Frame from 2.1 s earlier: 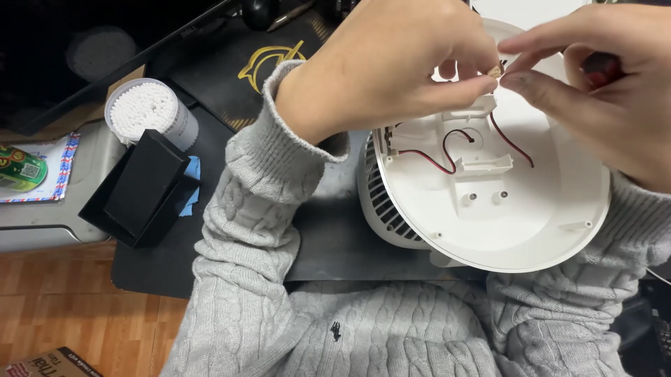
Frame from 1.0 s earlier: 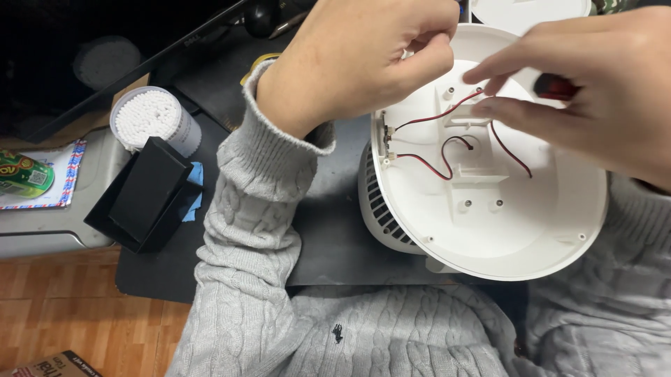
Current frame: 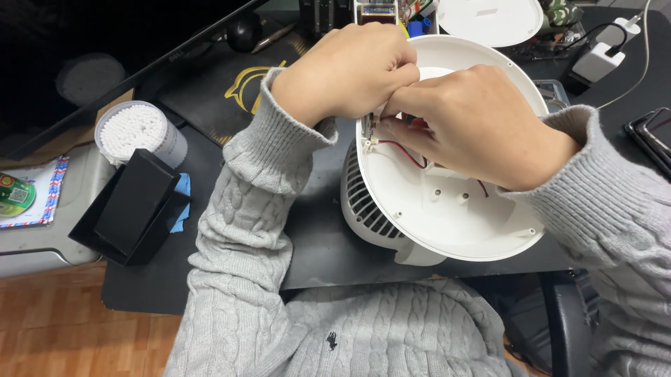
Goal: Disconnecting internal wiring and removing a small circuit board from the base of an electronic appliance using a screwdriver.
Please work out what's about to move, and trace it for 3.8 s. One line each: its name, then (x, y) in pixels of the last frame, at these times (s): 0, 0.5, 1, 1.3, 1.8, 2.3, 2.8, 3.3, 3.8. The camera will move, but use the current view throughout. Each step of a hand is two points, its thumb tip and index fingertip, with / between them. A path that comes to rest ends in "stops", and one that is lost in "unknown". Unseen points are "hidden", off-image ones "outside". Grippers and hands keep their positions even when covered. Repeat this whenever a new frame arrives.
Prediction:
left hand: (399, 78)/(371, 86) (387, 94)/(376, 104) (392, 88)/(372, 96) (388, 97)/(376, 101) (390, 89)/(373, 95) (384, 96)/(372, 97) (388, 101)/(375, 97) (393, 103)/(375, 95) (396, 101)/(380, 91)
right hand: (384, 129)/(405, 123) (383, 125)/(387, 122) (382, 120)/(381, 123) (381, 131)/(377, 128) (382, 116)/(388, 121) (381, 114)/(390, 121) (382, 118)/(390, 123) (380, 128)/(381, 126) (383, 129)/(389, 130)

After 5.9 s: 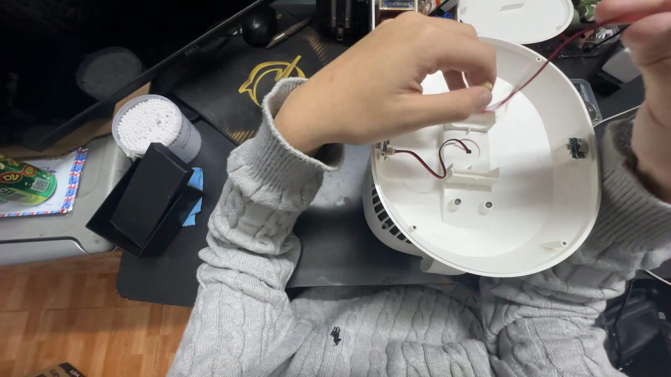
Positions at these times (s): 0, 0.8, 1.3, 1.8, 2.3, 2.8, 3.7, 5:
white desk fan with open base: (482, 159) (482, 159) (482, 159) (482, 159) (482, 159) (482, 159) (472, 153) (471, 145)
red and black screwdriver: hidden outside (612, 72) (589, 63) (656, 42) (579, 41) (537, 41) hidden
long red and black wire: (540, 69) (492, 25) (472, 57) (498, 72) (638, 66) (536, 33) hidden hidden
tiny beige connector socket: (488, 87) (477, 11) (479, 1) (510, 25) (511, 27) hidden hidden hidden
left hand: (491, 93)/(488, 111) (480, 29)/(499, 36) (481, 19)/(506, 6) (508, 46)/(538, 18) (507, 42)/(511, 41) (461, 93)/(442, 102) (459, 107)/(420, 111) (454, 101)/(410, 112)
right hand: (660, 6)/(601, 16) (613, 11)/(635, 43) (505, 72)/(518, 66) (484, 72)/(501, 53) (598, 20)/(645, 84) (555, 56)/(546, 65) (502, 53)/(509, 59) (510, 60)/(499, 61)

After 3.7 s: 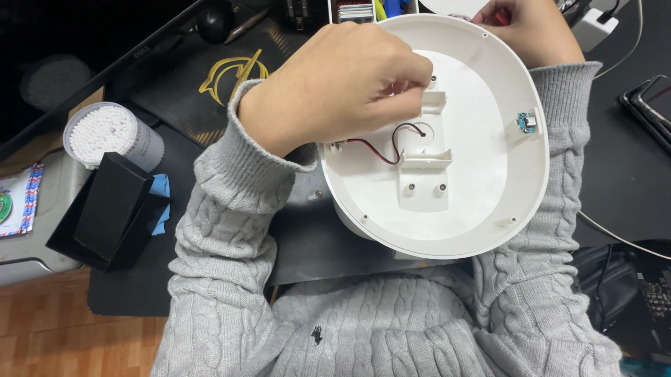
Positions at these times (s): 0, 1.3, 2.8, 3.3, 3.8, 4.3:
white desk fan with open base: (432, 138) (436, 130) (432, 131) (432, 131) (432, 131) (448, 128)
red and black screwdriver: (501, 17) hidden hidden (587, 18) outside (535, 21)
long red and black wire: hidden hidden hidden (502, 36) (494, 6) hidden
tiny beige connector socket: hidden hidden (408, 11) (450, 76) (432, 39) hidden
left hand: (419, 91)/(380, 98) (412, 85)/(371, 100) (414, 25)/(404, 38) (451, 75)/(449, 81) (427, 42)/(431, 43) (308, 22)/(297, 36)
right hand: (468, 32)/(476, 38) (477, 39)/(466, 40) outside/(595, 19) (480, 35)/(521, 31) (486, 3)/(534, 14) (486, 47)/(471, 16)

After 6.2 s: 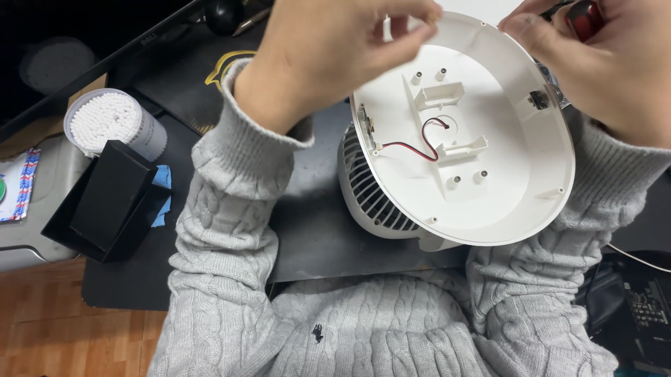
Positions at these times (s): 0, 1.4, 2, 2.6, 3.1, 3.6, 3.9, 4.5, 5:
red and black screwdriver: (584, 20) (530, 114) (487, 133) (444, 152) (428, 163) (430, 160) (439, 160) (444, 157) (445, 163)
short red and black wire with white plug: (431, 158) (431, 158) (428, 156) (407, 147) (407, 157) (402, 162) hidden hidden hidden
small blue circuit board: (368, 127) (368, 127) (368, 127) (373, 136) (375, 142) (371, 146) (377, 152) (386, 160) (386, 163)
tiny beige connector socket: (432, 21) (429, 51) hidden hidden hidden hidden hidden hidden hidden
left hand: (430, 30)/(428, 34) (429, 59)/(412, 68) (409, 92)/(398, 89) (367, 164)/(384, 142) (382, 179)/(390, 164) (382, 181)/(384, 172) (384, 180)/(382, 178) (386, 173)/(373, 174) (385, 177)/(380, 183)
right hand: (513, 8)/(522, 25) (446, 117)/(442, 98) (435, 151)/(421, 130) (417, 157)/(441, 161) (414, 166)/(407, 168) (406, 166)/(396, 166) (405, 167)/(411, 170) (412, 167)/(424, 175) (415, 173)/(436, 179)

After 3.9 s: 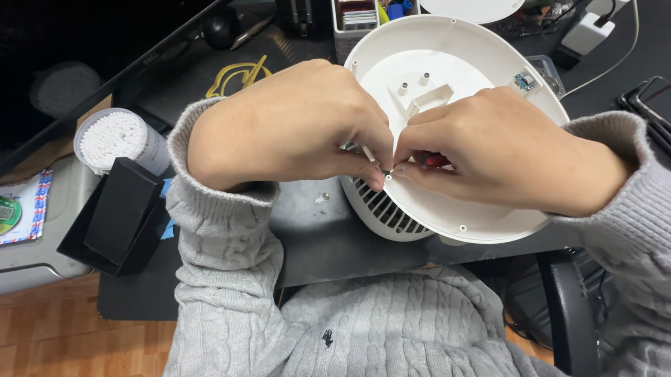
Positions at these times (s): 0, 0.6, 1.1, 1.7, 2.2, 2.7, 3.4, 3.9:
red and black screwdriver: (434, 159) (439, 156) (440, 161) (440, 164) (441, 164) (443, 160) (534, 118) (495, 136)
small blue circuit board: (371, 155) (381, 163) (382, 166) (379, 163) (381, 165) (381, 167) (391, 164) (382, 154)
left hand: (380, 182)/(378, 180) (382, 175)/(369, 177) (381, 179)/(377, 185) (384, 186)/(380, 181) (385, 189)/(382, 182) (386, 196)/(382, 187) (400, 194)/(390, 180) (390, 181)/(386, 174)
right hand: (401, 168)/(407, 170) (408, 168)/(420, 175) (412, 173)/(433, 178) (413, 173)/(438, 176) (412, 175)/(448, 173) (425, 175)/(428, 171) (462, 122)/(453, 125) (447, 133)/(440, 138)

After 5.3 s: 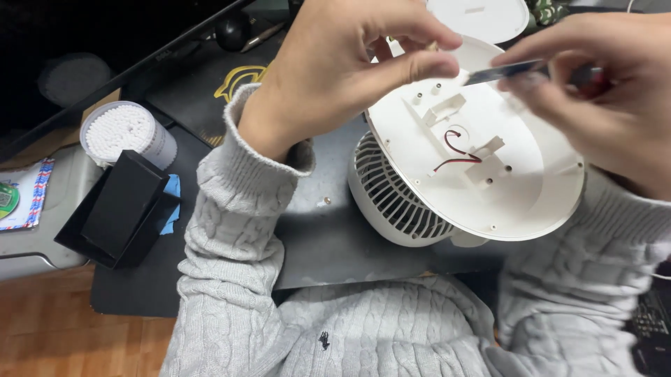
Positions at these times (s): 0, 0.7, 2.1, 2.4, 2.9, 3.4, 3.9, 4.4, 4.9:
red and black screwdriver: (590, 80) (611, 60) (606, 82) (602, 72) (610, 61) (587, 76) (595, 78) (598, 79) (600, 80)
small blue circuit board: (505, 71) (519, 48) (539, 66) (534, 59) (528, 31) (519, 53) (524, 55) stops
tiny beige connector socket: (432, 47) hidden hidden hidden hidden hidden hidden (506, 79) (509, 65)
left hand: (457, 65)/(456, 49) (457, 23)/outside (521, 80)/(522, 53) (510, 61)/(524, 34) (516, 73)/(516, 56) (518, 86)/(513, 59) (519, 69)/(516, 56) (502, 56)/(519, 41) (521, 74)/(498, 64)
right hand: (495, 67)/(497, 61) (518, 69)/(534, 49) (529, 66)/(538, 61) (514, 59)/(532, 47) (504, 44)/(552, 13) (474, 82)/(540, 28) (474, 95)/(556, 53) (482, 95)/(564, 33) (480, 91)/(563, 29)

